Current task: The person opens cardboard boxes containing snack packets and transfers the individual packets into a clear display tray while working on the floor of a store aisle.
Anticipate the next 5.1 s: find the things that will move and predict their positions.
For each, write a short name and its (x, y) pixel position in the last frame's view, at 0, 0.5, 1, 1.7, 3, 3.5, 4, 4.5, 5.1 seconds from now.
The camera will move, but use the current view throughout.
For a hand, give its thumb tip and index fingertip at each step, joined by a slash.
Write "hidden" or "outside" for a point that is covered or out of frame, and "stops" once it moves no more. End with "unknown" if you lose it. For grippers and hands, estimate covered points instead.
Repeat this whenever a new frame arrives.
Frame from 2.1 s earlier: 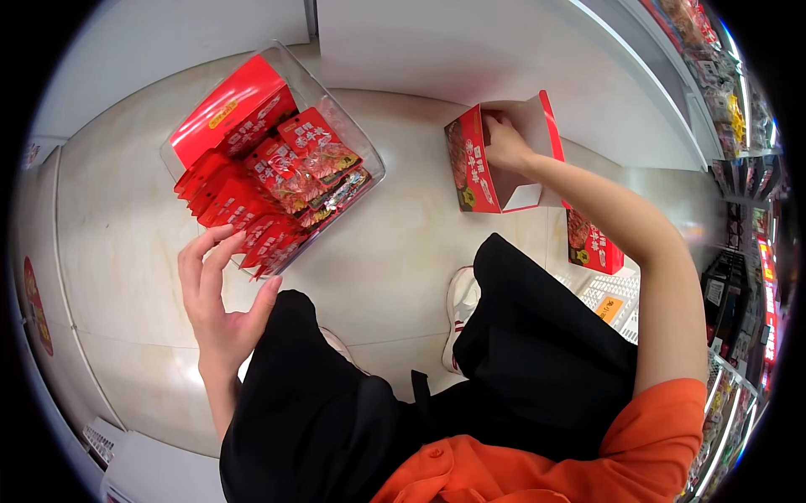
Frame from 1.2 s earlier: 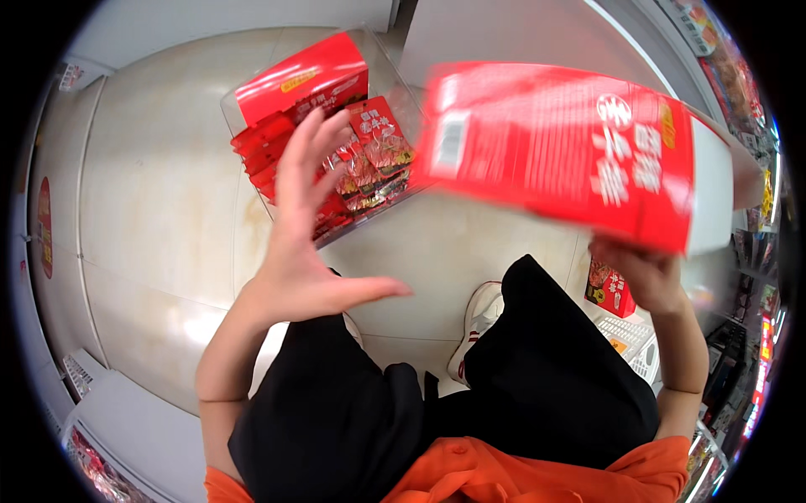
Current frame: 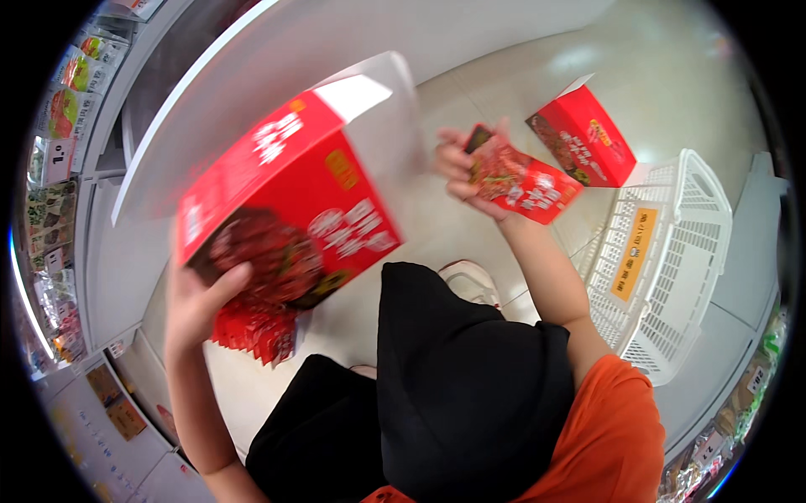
red cardboard snack box with open flap: (296, 201) (451, 143) stops
red snack packets: (519, 179) (476, 258) (298, 287) (326, 340) (242, 343) (243, 340) (243, 335) (243, 335) hidden
left hand: (248, 269)/(210, 199) (464, 284)/(476, 237) (317, 321)/(327, 295) (348, 349)/(368, 344) (279, 351)/(229, 348) (270, 358)/(231, 352) (255, 345)/(249, 340) (258, 354)/(254, 353) (233, 359)/(223, 346)
right hand: (508, 117)/(441, 132) (468, 136)/(452, 153) (325, 313)/(319, 289) (350, 349)/(352, 346) (257, 327)/(255, 331) (261, 337)/(256, 329) (333, 258)/(339, 247) (346, 268)/(350, 258) (370, 223)/(364, 210)

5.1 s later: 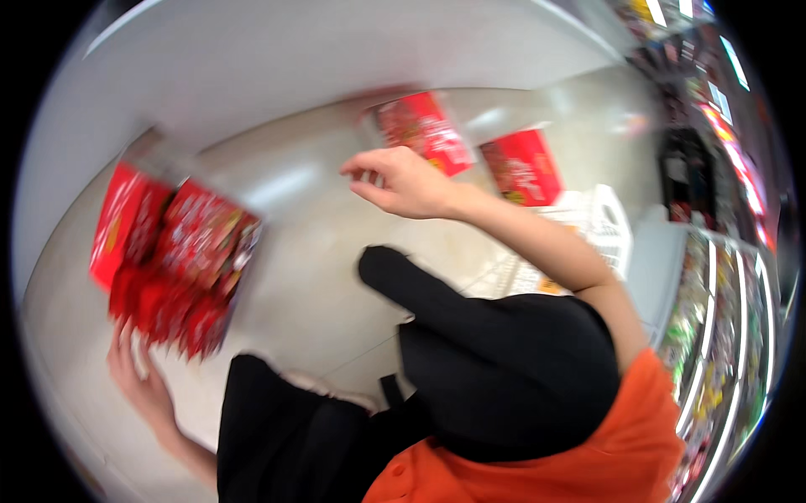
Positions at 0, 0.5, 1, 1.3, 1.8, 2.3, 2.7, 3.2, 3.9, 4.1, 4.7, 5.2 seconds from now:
red cardboard snack box with open flap: (419, 132) (419, 132) (419, 132) (419, 132) (619, 143) hidden hidden hidden hidden hidden hidden hidden
red cardboard snack box with open flap: (521, 166) (509, 165) (553, 113) (441, 124) (637, 154) hidden hidden hidden hidden hidden hidden hidden
white shelf drawer: (340, 50) (340, 50) (340, 50) (340, 50) (340, 50) (340, 50) (360, 18) (405, 57) (390, 122) (372, 94) (382, 77) (380, 99)
red steak-print snack box: hidden hidden hidden hidden hidden hidden (562, 3) (562, 3) (554, 57) (618, 32) (343, 249) (343, 249)
red steak-print snack box: hidden hidden hidden hidden hidden hidden hidden (456, 70) (456, 70) (456, 70) (429, 130) (420, 150)
left hand: (137, 343)/(126, 321) (135, 347)/(117, 321) (143, 352)/(124, 325) (150, 340)/(131, 313) (140, 352)/(117, 326) (142, 362)/(108, 336) (150, 393)/(108, 370) (175, 188)/(167, 80) (182, 148)/(172, 125) (218, 114)/(181, 85) (253, 99)/(215, 67) (250, 182)/(196, 187)
right hand: (362, 180)/(354, 168) (515, 179)/(543, 160) (570, 124)/(562, 121) (463, 132)/(453, 128) (643, 182)/(640, 169) (615, 182)/(635, 156) (469, 12)/outside (575, 95)/(555, 83) (579, 72)/(598, 47) (682, 73)/(695, 56) (441, 304)/(372, 268) (443, 126)/(443, 114)

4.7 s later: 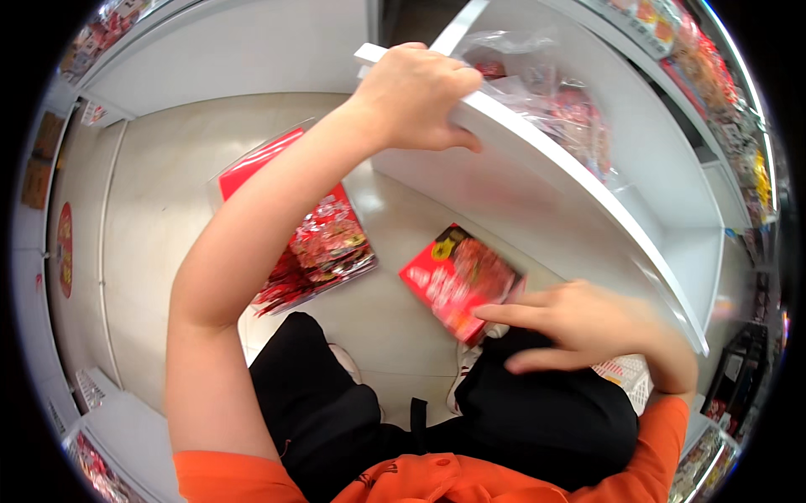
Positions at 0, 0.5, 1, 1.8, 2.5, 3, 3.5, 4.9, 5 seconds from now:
white shelf drawer: (554, 176) (544, 192) (536, 207) (583, 151) (571, 154) (548, 92) (558, 66) hidden hidden
red steak-print snack box: (461, 283) (461, 283) (461, 283) (461, 283) (461, 283) (461, 283) (461, 283) (491, 237) (492, 238)
red steak-print snack box: (563, 236) (543, 248) (537, 260) (759, 310) (583, 332) (583, 332) (557, 323) (559, 194) (559, 194)
left hand: (468, 139)/(454, 95) (440, 201)/(408, 177) (432, 197)/(411, 169) (483, 128)/(458, 80) (480, 191)/(447, 153) (462, 38)/outside (380, 337)/(421, 297) (484, 291)/(439, 215) (486, 292)/(441, 215)
right hand: (523, 371)/(491, 318) (573, 238)/(574, 226) (572, 234)/(560, 223) unknown

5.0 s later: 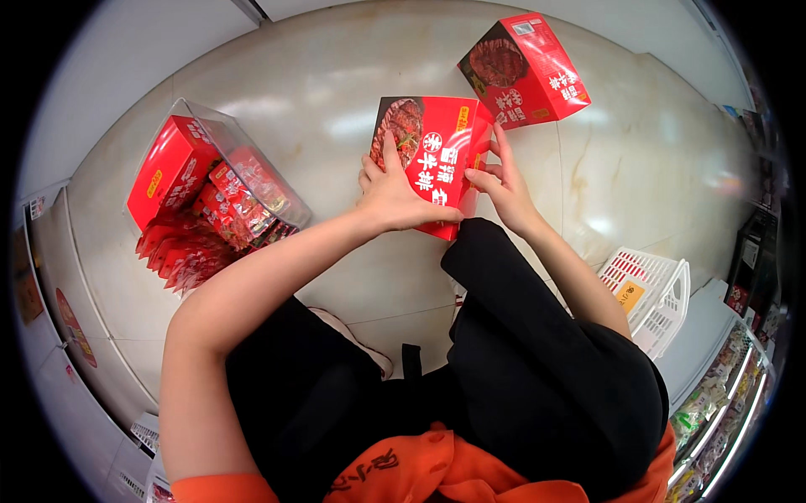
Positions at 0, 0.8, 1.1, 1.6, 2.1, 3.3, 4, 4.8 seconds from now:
red steak-print snack box: (429, 161) (438, 156) (441, 156) (440, 155) (438, 152) (436, 154) (416, 113) (370, 69)
left hand: (454, 217)/(379, 136) (437, 215)/(433, 148) (437, 215)/(440, 151) unknown
right hand: (467, 169)/(488, 130) (475, 181)/(481, 157) (478, 182)/(481, 178) (479, 175)/(485, 166) (475, 173)/(487, 185) (474, 165)/(488, 175) (465, 144)/(482, 149) (450, 121)/(453, 100)

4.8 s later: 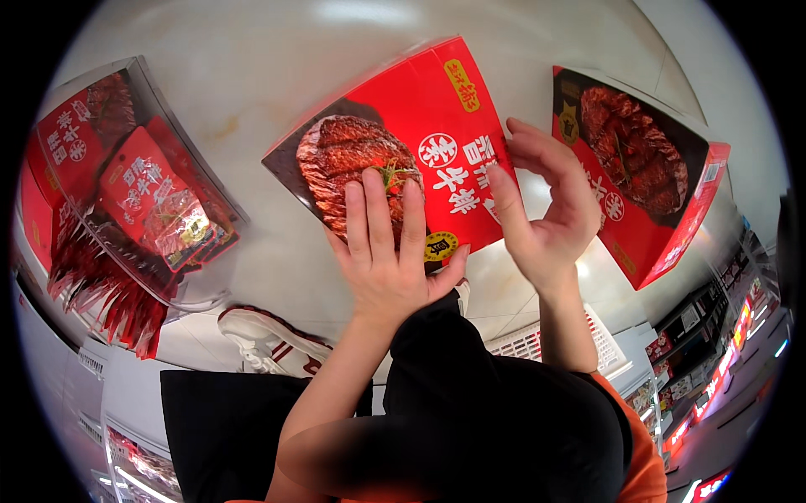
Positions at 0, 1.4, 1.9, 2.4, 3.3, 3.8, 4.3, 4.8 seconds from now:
red steak-print snack box: (397, 157) (402, 149) (385, 145) (401, 149) (398, 147) (404, 146) (396, 146) (403, 145)
left hand: (459, 242)/(409, 179) (452, 209)/(404, 161) (461, 213)/(402, 158) (455, 208)/(404, 158) (465, 211)/(410, 158) (462, 210)/(411, 156) stops
right hand: (495, 167)/(520, 140) (489, 156)/(507, 140) (476, 138)/(489, 128) (485, 148)/(498, 132) (484, 143)/(491, 138) (512, 128)/(523, 120) (484, 146)/(491, 135) (510, 126)/(522, 118)

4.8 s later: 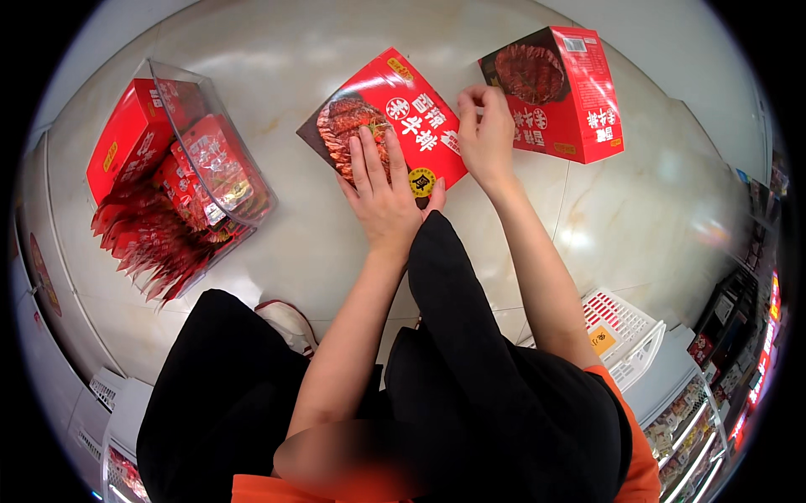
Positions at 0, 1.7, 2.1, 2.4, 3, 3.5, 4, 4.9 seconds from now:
right hand: (452, 103)/(460, 98) (430, 109)/(436, 107) (445, 99)/(458, 86) (429, 111)/(434, 104) (454, 105)/(453, 105) (443, 107)/(447, 94) (442, 110)/(462, 88) (458, 101)/(456, 105)

